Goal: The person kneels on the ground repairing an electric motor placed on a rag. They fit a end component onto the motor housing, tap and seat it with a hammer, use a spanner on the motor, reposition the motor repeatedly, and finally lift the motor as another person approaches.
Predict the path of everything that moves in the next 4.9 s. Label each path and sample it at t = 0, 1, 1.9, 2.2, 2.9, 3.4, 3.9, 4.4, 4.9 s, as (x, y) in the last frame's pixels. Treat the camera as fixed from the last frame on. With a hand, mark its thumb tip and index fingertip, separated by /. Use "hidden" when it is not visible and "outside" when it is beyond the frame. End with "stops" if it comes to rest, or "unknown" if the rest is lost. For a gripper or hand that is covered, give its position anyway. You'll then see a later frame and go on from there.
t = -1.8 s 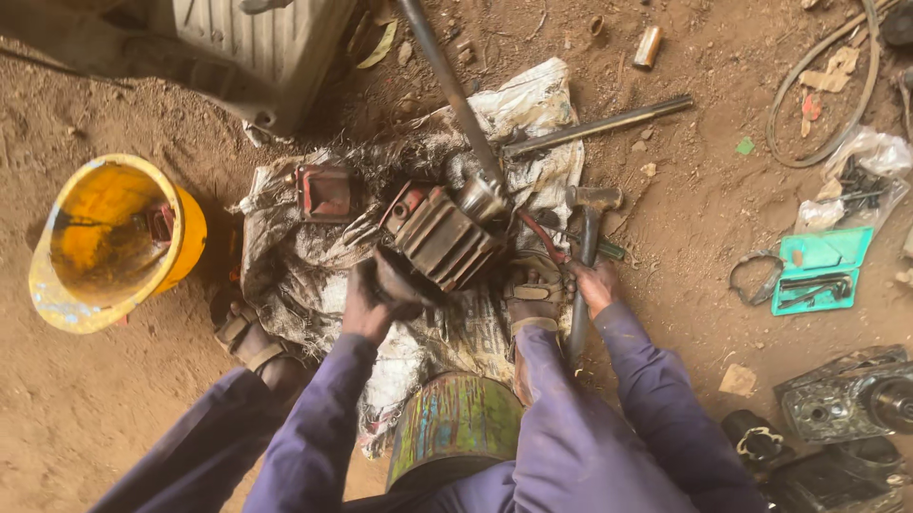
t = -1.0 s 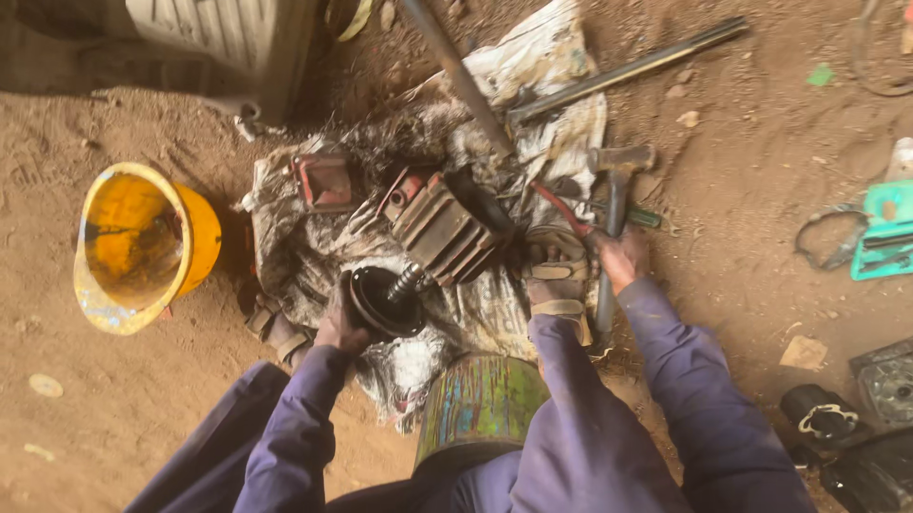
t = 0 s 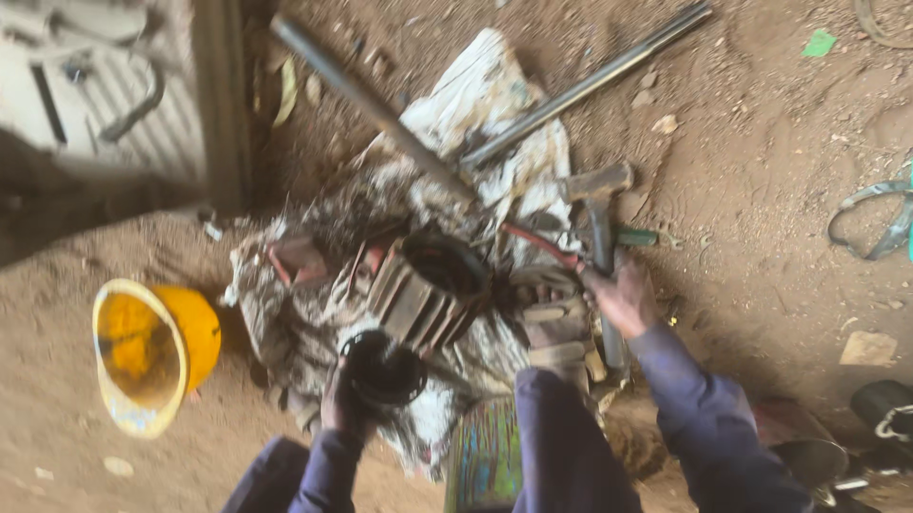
black end cover with rotor: (382, 368) (388, 352) (394, 324) (398, 326) (394, 327) (398, 318) (400, 307) stops
metal-handled hammer: (601, 228) (601, 228) (601, 228) (601, 228) (601, 228) (601, 228) (620, 211) (820, 424) outside
left hand: (346, 357)/(359, 344) (353, 324)/(364, 318) (360, 302)/(363, 297) (357, 306)/(358, 296) (364, 310)/(346, 297) (374, 292)/(364, 291) (370, 302)/(371, 286) (371, 302)/(375, 278) (376, 296)/(368, 273)
right hand: (578, 265)/(589, 262) (470, 320)/(498, 273) (456, 237)/(482, 228) (456, 234)/(469, 236) (457, 260)/(471, 256) (478, 241)/(495, 229) (621, 243)/(645, 217) (668, 328)/(660, 291) outside

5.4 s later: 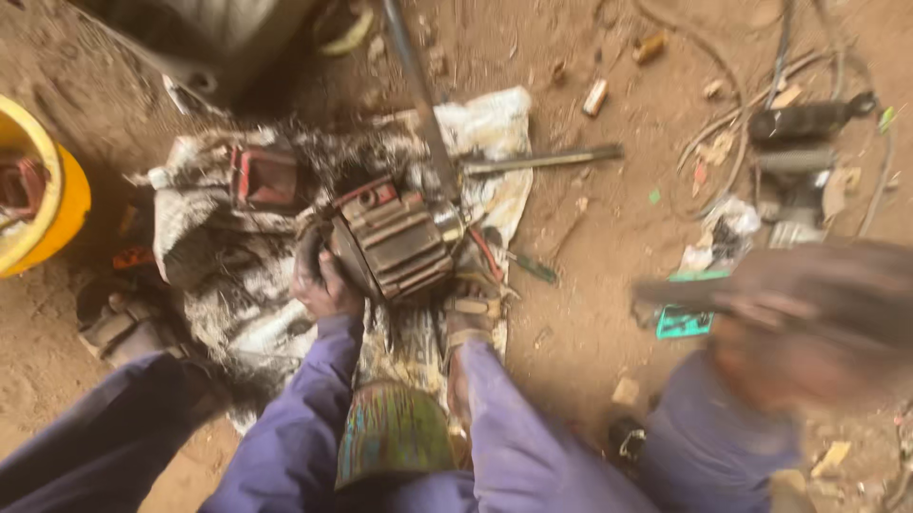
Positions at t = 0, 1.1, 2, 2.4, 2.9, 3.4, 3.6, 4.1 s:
metal-handled hammer: (770, 302) (769, 278) (677, 294) (833, 291) (650, 209) (534, 222) (845, 291) (542, 226)
right hand: (778, 301)/(749, 286) (741, 254)/(723, 245) (559, 269)/(554, 259) (863, 281)/(861, 249) (619, 238)/(618, 231) (523, 239)/(531, 237) (886, 308)/(866, 281) (535, 253)/(543, 259)

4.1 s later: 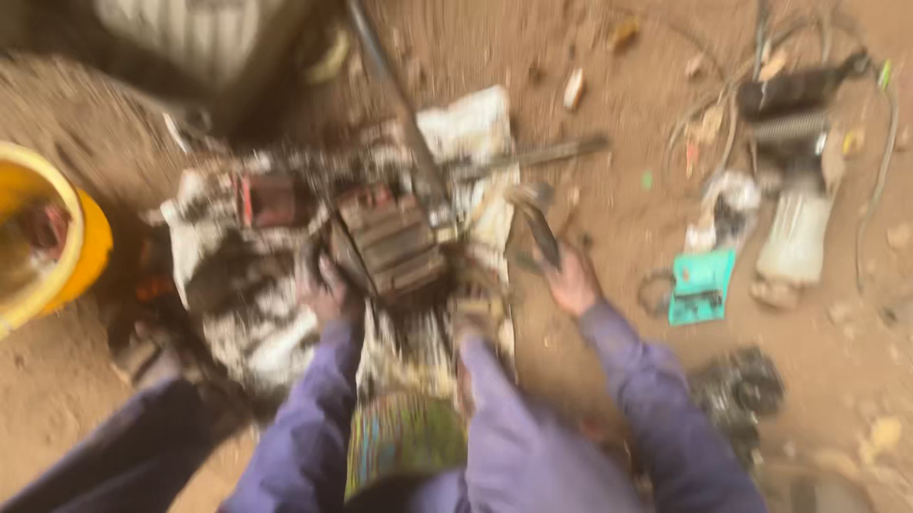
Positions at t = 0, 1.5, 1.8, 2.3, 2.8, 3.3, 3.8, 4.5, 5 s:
finned motor housing: (391, 245) (361, 256) (360, 257) (362, 257) (368, 256) (356, 261) stops
black end cover with rotor: (332, 259) (305, 270) (304, 270) (305, 270) (308, 282) (303, 286) (298, 286) (309, 296) (309, 296)
metal-handled hammer: (536, 222) (547, 246) stops
shiny steel pipe: (528, 158) (528, 158) (528, 158) (528, 158) (528, 158) (528, 158) (539, 178) (547, 181) (558, 183)
left hand: (324, 255)/(321, 234) (288, 242)/(292, 229) (290, 241)/(292, 230) (291, 242)/(293, 229) (291, 271)/(284, 253) (284, 272)/(279, 255) (278, 268)/(278, 252) (297, 276)/(280, 260) (298, 283)/(293, 272)
right hand: (532, 250)/(542, 255) (442, 243)/(442, 225) (443, 248)/(440, 238) (445, 245)/(443, 238) (437, 217)/(436, 214) (489, 176)/(496, 170) (489, 187)/(482, 177) (476, 197)/(469, 189) (479, 207)/(480, 195)

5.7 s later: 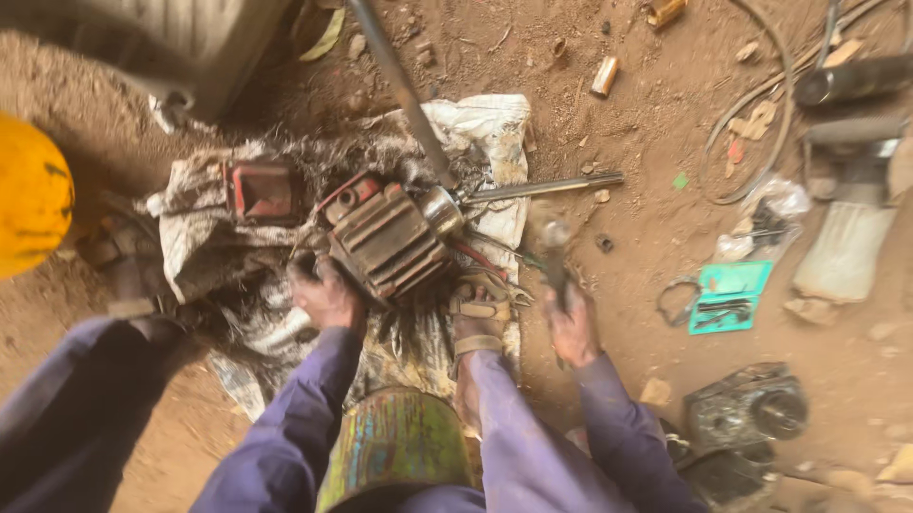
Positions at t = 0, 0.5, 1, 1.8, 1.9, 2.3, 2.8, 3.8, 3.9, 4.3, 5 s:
finned motor housing: (385, 239) (405, 229) stops
black end cover with rotor: (338, 274) (356, 263) (353, 256) stops
metal-handled hammer: (553, 259) (876, 359) (889, 300) outside (646, 258) outside (731, 138) (522, 216) (511, 220) outside (846, 314)
left hand: (325, 263)/(315, 253) (331, 235)/(306, 241) (324, 224)/(291, 228) (313, 221)/(281, 214) (319, 218)/(284, 216) (321, 210)/(292, 219) (326, 202)/(273, 214) (336, 207)/(280, 214) (341, 209)/(292, 212) (322, 207)/(281, 207) (328, 214)/(292, 216)
right hand: (550, 286)/(550, 281) (668, 260)/(670, 247) outside outside/(861, 268) (562, 235)/(577, 261) outside (689, 211)/(683, 214) (529, 260)/(544, 248) (512, 252)/(524, 242) outside (600, 258)/(618, 239)

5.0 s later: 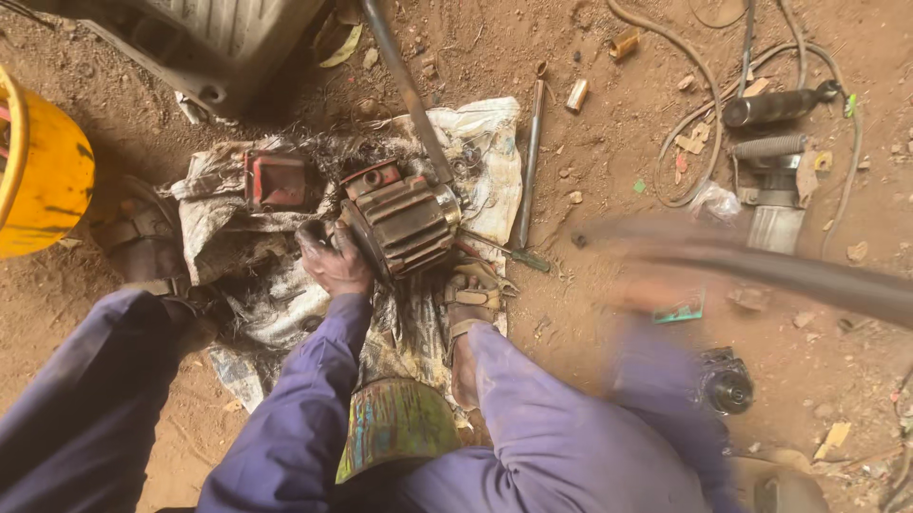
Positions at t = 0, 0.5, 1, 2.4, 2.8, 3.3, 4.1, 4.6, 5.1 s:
finned motor housing: (402, 224) (400, 222) (398, 227) (393, 219) (393, 218) (390, 217) (382, 227) (389, 219) (386, 219)
black end cover with rotor: (349, 245) (346, 244) (345, 239) (340, 232) (340, 231) (337, 232) (326, 238) (334, 233) (335, 234)
metal-handled hammer: (770, 271) (879, 255) (535, 215) (579, 228) stops
left hand: (336, 206)/(297, 210) (332, 205)/(279, 206) (350, 222)/(304, 188) (322, 195)/(305, 188) (322, 196)/(305, 185) (314, 200)/(296, 192) (303, 207)/(268, 205) (309, 204)/(300, 196) (318, 202)/(305, 194)
right hand: (581, 238)/(595, 223) (910, 278)/(908, 252) (523, 255)/(530, 261) (456, 192)/(452, 174) (454, 187)/(448, 173) (445, 194)/(447, 172) (445, 193)/(437, 193) (448, 183)/(427, 188) (443, 191)/(434, 179)

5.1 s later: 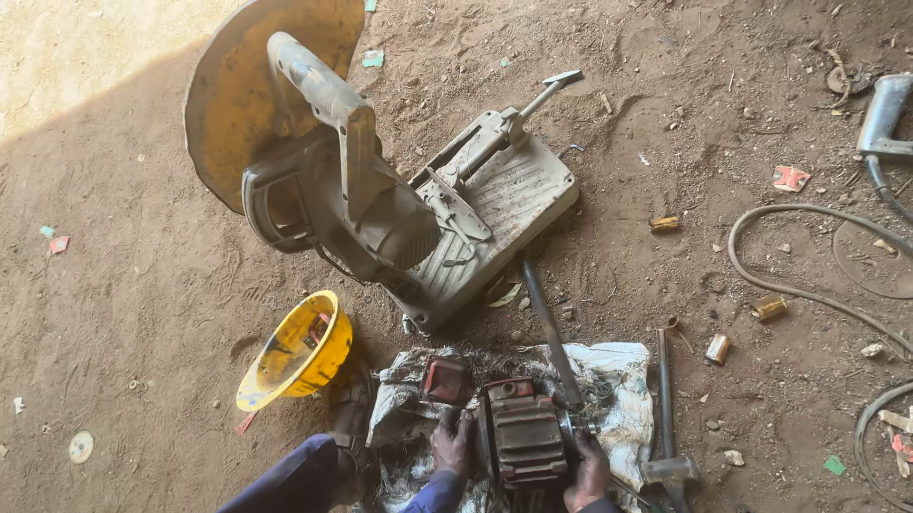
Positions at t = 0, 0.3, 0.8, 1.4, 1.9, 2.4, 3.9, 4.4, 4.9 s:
finned motor housing: (524, 436) (526, 438) (510, 439) (530, 437) (517, 444) (515, 448) (509, 447) stops
metal-handled hammer: (671, 480) (671, 480) (671, 480) (671, 480) (671, 480) (687, 489) outside stops
shiny steel pipe: (665, 393) (665, 393) (665, 393) (665, 393) (665, 393) (665, 393) (670, 395) (645, 421) (613, 407)
left hand: (471, 408)/(464, 398) (477, 415)/(464, 401) (456, 424)/(455, 411) (495, 415)/(466, 387) (503, 430)/(476, 412) (496, 437)/(469, 420) stops
right hand: (580, 421)/(574, 408) (581, 431)/(578, 419) (568, 429)/(567, 420) (586, 425)/(584, 416) (638, 440)/(640, 438) (665, 508)/(705, 476) (658, 443)/(670, 448) (649, 466)/(653, 467) (623, 466)/(626, 445)

